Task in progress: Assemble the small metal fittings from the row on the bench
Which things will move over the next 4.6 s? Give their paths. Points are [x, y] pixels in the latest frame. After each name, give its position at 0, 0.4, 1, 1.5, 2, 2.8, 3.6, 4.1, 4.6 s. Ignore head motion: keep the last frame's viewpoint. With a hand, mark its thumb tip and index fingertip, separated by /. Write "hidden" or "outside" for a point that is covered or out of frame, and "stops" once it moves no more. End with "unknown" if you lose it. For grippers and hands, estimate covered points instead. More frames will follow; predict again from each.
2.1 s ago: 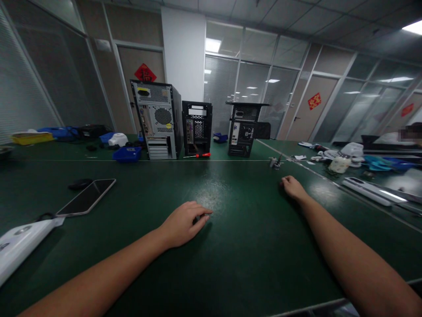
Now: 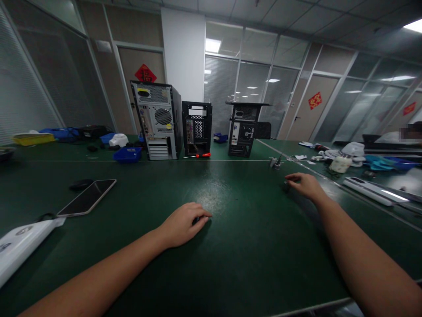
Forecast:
small cylindrical metal fitting: [287, 186] [288, 186] [286, 183] [260, 178] [213, 222] [227, 198] [216, 219] [261, 182] hidden
left hand: [208, 219]/[213, 218] [208, 219]/[213, 219] [208, 219]/[213, 219] [207, 218]/[212, 217] [209, 219]/[207, 223] [209, 221]/[208, 223] [211, 223]/[211, 229] [211, 224]/[216, 225] [210, 224]/[216, 225]
right hand: [288, 183]/[285, 179] [289, 180]/[289, 181] [283, 186]/[282, 180] [259, 182]/[253, 174] [218, 228]/[208, 219] [229, 203]/[218, 194] [215, 224]/[214, 219] [255, 184]/[255, 183] unknown

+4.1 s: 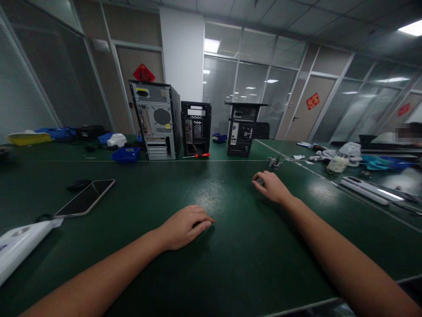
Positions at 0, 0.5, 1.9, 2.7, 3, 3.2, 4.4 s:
small cylindrical metal fitting: [260, 181] hidden [288, 186] [288, 186] [288, 186] [288, 186] [283, 182]

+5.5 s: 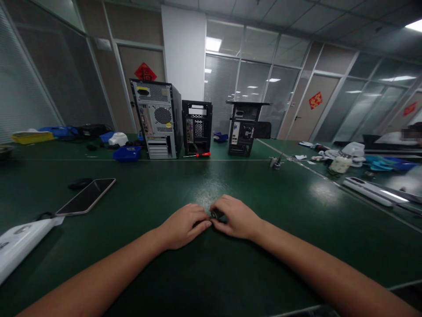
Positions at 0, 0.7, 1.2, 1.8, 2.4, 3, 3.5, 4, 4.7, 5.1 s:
small cylindrical metal fitting: [216, 215] [215, 213] [215, 214] [213, 217] [216, 210] [283, 181] [290, 186] stops
left hand: [210, 223]/[210, 226] [208, 221]/[204, 225] [208, 222]/[208, 224] [209, 219]/[206, 229] [208, 224]/[215, 223] [207, 224]/[220, 216] [208, 224]/[219, 219] stops
right hand: [214, 221]/[212, 213] [216, 218]/[209, 208] [216, 223]/[210, 216] [211, 223]/[211, 218] [215, 211]/[214, 209] [279, 178]/[280, 180] [292, 171]/[293, 172] [294, 177]/[295, 177] [293, 178]/[292, 179] [291, 180]/[292, 182]

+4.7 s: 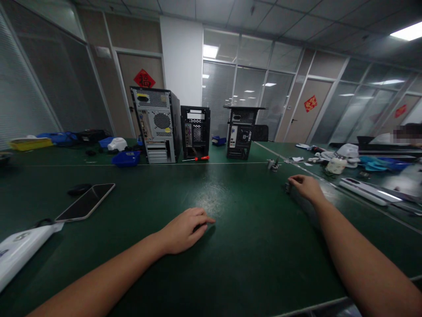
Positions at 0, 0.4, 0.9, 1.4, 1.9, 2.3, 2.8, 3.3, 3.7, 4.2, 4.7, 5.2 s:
small cylindrical metal fitting: [287, 188] [288, 187] [288, 187] [272, 182] [223, 208] [215, 217] [220, 200] [215, 223] [242, 189] [278, 184] [286, 188] [286, 188]
left hand: [208, 227]/[217, 224] [208, 226]/[217, 224] [208, 227]/[217, 224] [208, 227]/[217, 224] [207, 221]/[210, 214] [208, 222]/[207, 222] [208, 221]/[205, 224] [209, 224]/[207, 231] [210, 224]/[214, 225] [209, 226]/[214, 226] stops
right hand: [289, 180]/[289, 181] [288, 182]/[290, 184] [284, 185]/[288, 184] [268, 185]/[267, 180] [223, 215]/[216, 205] [216, 226]/[208, 215] [221, 209]/[212, 197] [210, 228]/[210, 222] [235, 193]/[236, 191] [275, 182]/[277, 184] [292, 173]/[292, 173] [288, 178]/[289, 179]

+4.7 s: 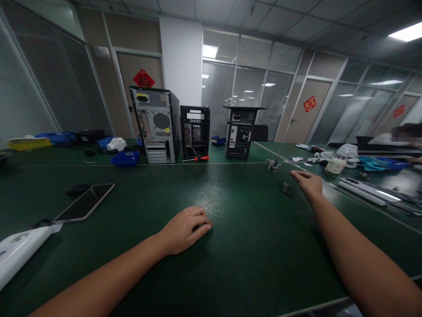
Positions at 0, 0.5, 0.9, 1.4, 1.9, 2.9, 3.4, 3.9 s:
small cylindrical metal fitting: [286, 188] [286, 188] [286, 188] [287, 188] [286, 185] [215, 217] [219, 206] [213, 221]
left hand: [209, 227]/[213, 227] [210, 227]/[213, 229] [210, 227]/[212, 229] [210, 228]/[212, 230] [210, 228]/[210, 231] [206, 223]/[208, 219] [205, 219]/[205, 219] [208, 223]/[207, 227]
right hand: [292, 173]/[292, 173] [287, 178]/[289, 179] [287, 181]/[288, 181] [286, 182]/[289, 184] [282, 190]/[284, 184] [218, 224]/[210, 211] [223, 213]/[213, 203] [211, 228]/[210, 221]

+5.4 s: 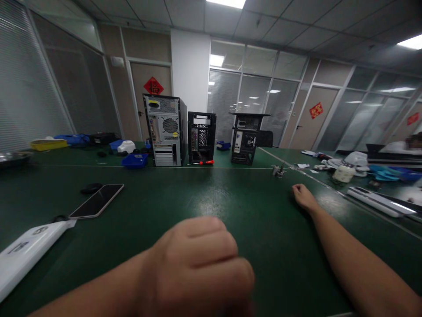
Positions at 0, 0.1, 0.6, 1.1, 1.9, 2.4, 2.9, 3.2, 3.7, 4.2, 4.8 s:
small cylindrical metal fitting: hidden hidden [299, 196] [299, 196] [299, 196] [297, 192] [240, 200] [223, 219] [219, 224] [229, 209] [220, 226]
right hand: [293, 186]/[291, 187] [293, 186]/[291, 187] [303, 184]/[304, 185] [301, 188]/[300, 188] [299, 190]/[301, 192] [292, 194]/[293, 189] [238, 206]/[236, 196] [223, 227]/[219, 216] [220, 233]/[214, 220] [228, 218]/[221, 209] [219, 231]/[217, 227]

